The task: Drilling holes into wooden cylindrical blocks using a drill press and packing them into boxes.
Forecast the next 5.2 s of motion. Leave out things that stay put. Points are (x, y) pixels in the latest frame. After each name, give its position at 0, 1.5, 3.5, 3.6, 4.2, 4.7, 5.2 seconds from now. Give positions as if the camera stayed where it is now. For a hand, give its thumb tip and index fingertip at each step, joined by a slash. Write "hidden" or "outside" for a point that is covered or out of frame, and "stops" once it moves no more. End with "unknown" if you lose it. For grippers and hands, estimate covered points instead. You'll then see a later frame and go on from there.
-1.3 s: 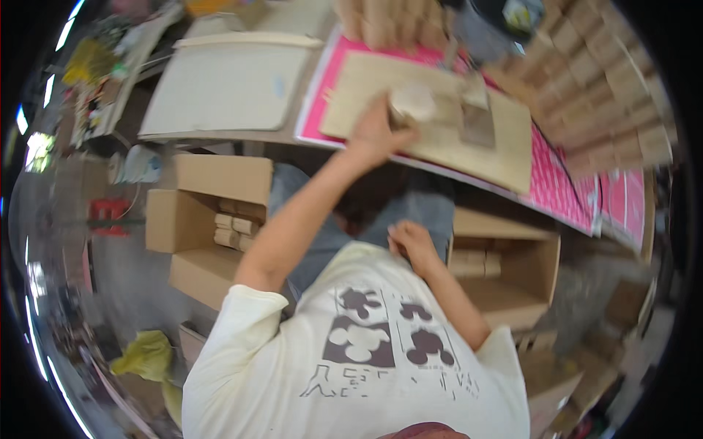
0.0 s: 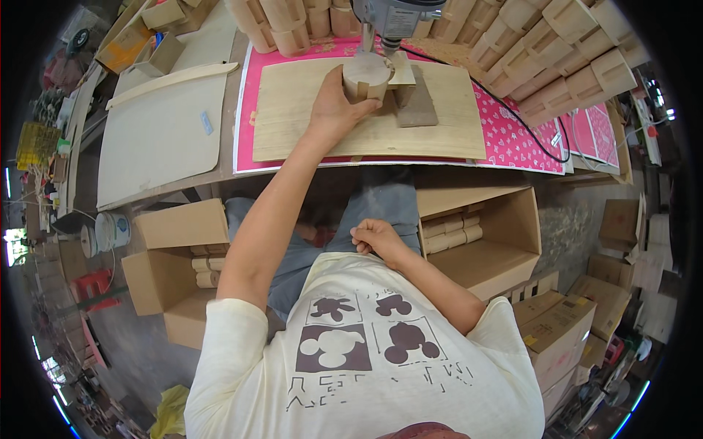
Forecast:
grooved wooden cylinder block: (366, 78) (359, 80) (358, 90) (359, 89) (368, 80) stops
drill press lever with red knob: hidden outside hidden hidden hidden hidden (469, 24)
left hand: (378, 104)/(351, 69) (367, 104)/(353, 70) (360, 116)/(334, 77) (363, 116)/(338, 75) (374, 105)/(356, 65) stops
right hand: (351, 230)/(356, 237) outside (433, 91)/(437, 85) (433, 92)/(437, 85) (434, 95)/(437, 88) outside (475, 16)/(460, 14)

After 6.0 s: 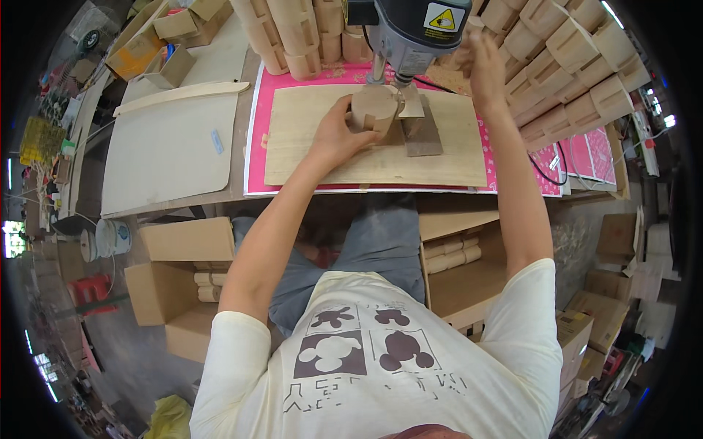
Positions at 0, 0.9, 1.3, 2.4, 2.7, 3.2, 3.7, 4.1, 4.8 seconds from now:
grooved wooden cylinder block: (373, 110) (369, 110) (377, 108) (381, 108) (367, 110) (366, 108) (336, 124) (344, 170) (462, 251)
drill press lever with red knob: hidden hidden hidden (483, 61) (460, 43) (430, 1) (429, 1) (429, 1) hidden
left hand: (377, 136)/(357, 99) (375, 138)/(355, 93) (383, 135)/(365, 90) (385, 134)/(370, 94) (372, 131)/(364, 98) (368, 132)/(359, 99) (341, 148)/(329, 113) (352, 198)/(334, 154) (384, 220)/(392, 190)
right hand: (469, 38)/(458, 39) (434, 114)/(438, 108) (434, 115)/(438, 108) (479, 55)/(470, 51) (459, 43)/(456, 32) (447, 20)/(437, 21) (432, 129)/(434, 122) (404, 188)/(414, 166) (474, 250)/(461, 250)

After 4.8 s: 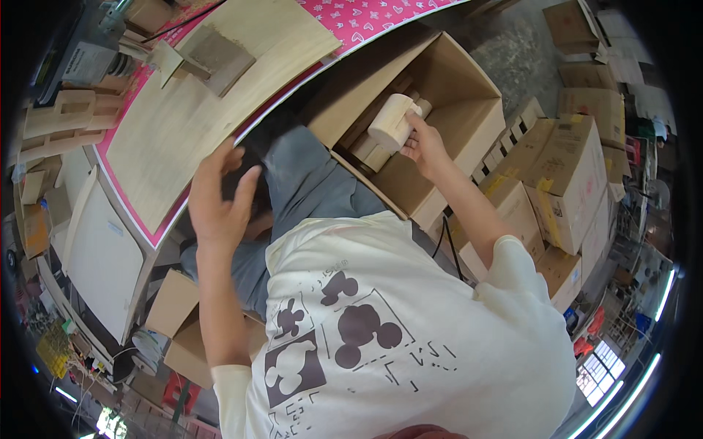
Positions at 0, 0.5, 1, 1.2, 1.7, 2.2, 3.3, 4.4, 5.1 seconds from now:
grooved wooden cylinder block: (394, 121) (411, 113) (415, 107) (413, 107) (421, 101) hidden hidden hidden hidden
left hand: (254, 173)/(233, 143) (214, 289)/(203, 280) (213, 337)/(207, 332) (214, 331)/(210, 328) (232, 314)/(226, 313) (254, 311)/(249, 313) (231, 287)/(240, 280) (196, 269)/(195, 266) (162, 263)/(146, 241)
right hand: (405, 113)/(395, 120) (409, 104)/(415, 116) (407, 101)/(417, 107) (401, 111)/(420, 109) (406, 112)/(416, 104) (384, 106)/(383, 102) (392, 143)/(393, 137) (278, 188)/(274, 185) (275, 184)/(270, 183)

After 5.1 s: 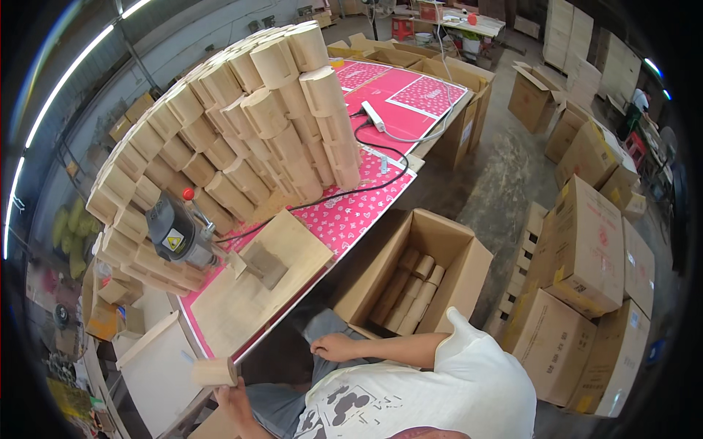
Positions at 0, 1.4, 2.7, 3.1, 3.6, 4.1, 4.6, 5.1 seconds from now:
grooved wooden cylinder block: (215, 372) (231, 316) (241, 278) stops
drill press lever with red knob: (188, 194) (188, 194) hidden hidden hidden (188, 195) (213, 222) (204, 210)
left hand: (222, 387)/(213, 371) (242, 327)/(225, 315) (253, 291)/(230, 275) (256, 286)/(231, 270) stops

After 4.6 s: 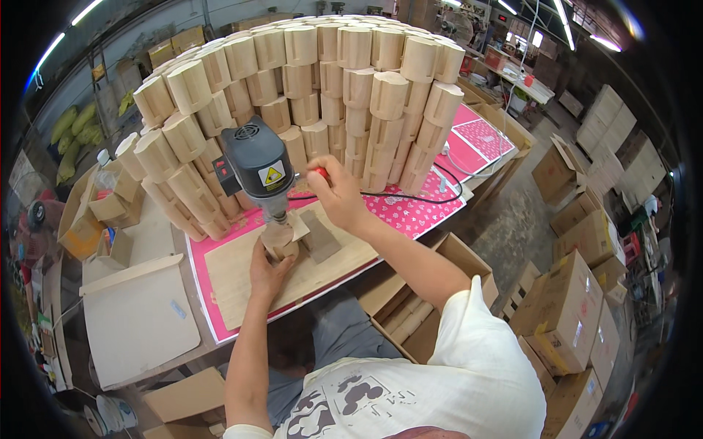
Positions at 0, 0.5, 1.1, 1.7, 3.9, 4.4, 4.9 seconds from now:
grooved wooden cylinder block: (279, 241) (279, 240) (282, 238) (275, 257) (284, 238) (283, 239) (273, 252)
drill press lever with red knob: (317, 173) (308, 155) hidden hidden (336, 168) hidden hidden
left hand: (291, 258)/(269, 234) (292, 258)/(270, 233) (292, 256)/(271, 235) (280, 279)/(245, 259) (300, 251)/(273, 231) (298, 252)/(272, 233) (286, 282)/(253, 264)
right hand: (311, 176)/(307, 172) (305, 157)/(303, 149) (324, 164)/(319, 162) (335, 221)/(335, 214) (324, 171)/(312, 170) (301, 121)/(294, 129) (330, 220)/(330, 215)

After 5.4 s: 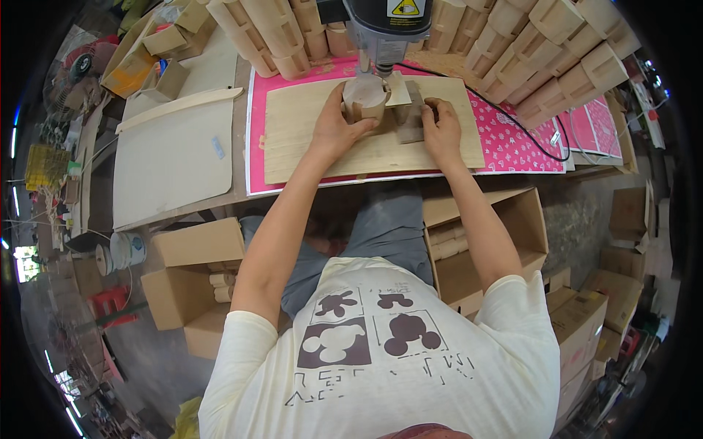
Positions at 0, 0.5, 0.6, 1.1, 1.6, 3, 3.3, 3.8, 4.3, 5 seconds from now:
grooved wooden cylinder block: (365, 99) (368, 100) (369, 99) (370, 97) (371, 98) (319, 123) (355, 163) (420, 172) (479, 209) (482, 242)
drill press lever with red knob: hidden hidden hidden hidden (459, 45) outside outside hidden hidden hidden
left hand: (375, 124)/(346, 83) (382, 122)/(355, 85) (383, 121)/(355, 83) (384, 120)/(359, 84) (383, 119)/(360, 84) (335, 141)/(308, 110) (364, 183)/(335, 145) (410, 205)/(403, 157) (376, 202)/(376, 171) (289, 258)/(284, 243)
right hand: (425, 107)/(427, 102) (425, 108)/(426, 104) (426, 105)/(427, 101) outside (457, 40)/(446, 31) (424, 139)/(428, 131) (370, 193)/(383, 162) (413, 201)/(434, 169) (472, 224)/(478, 215) (478, 240)/(489, 250)

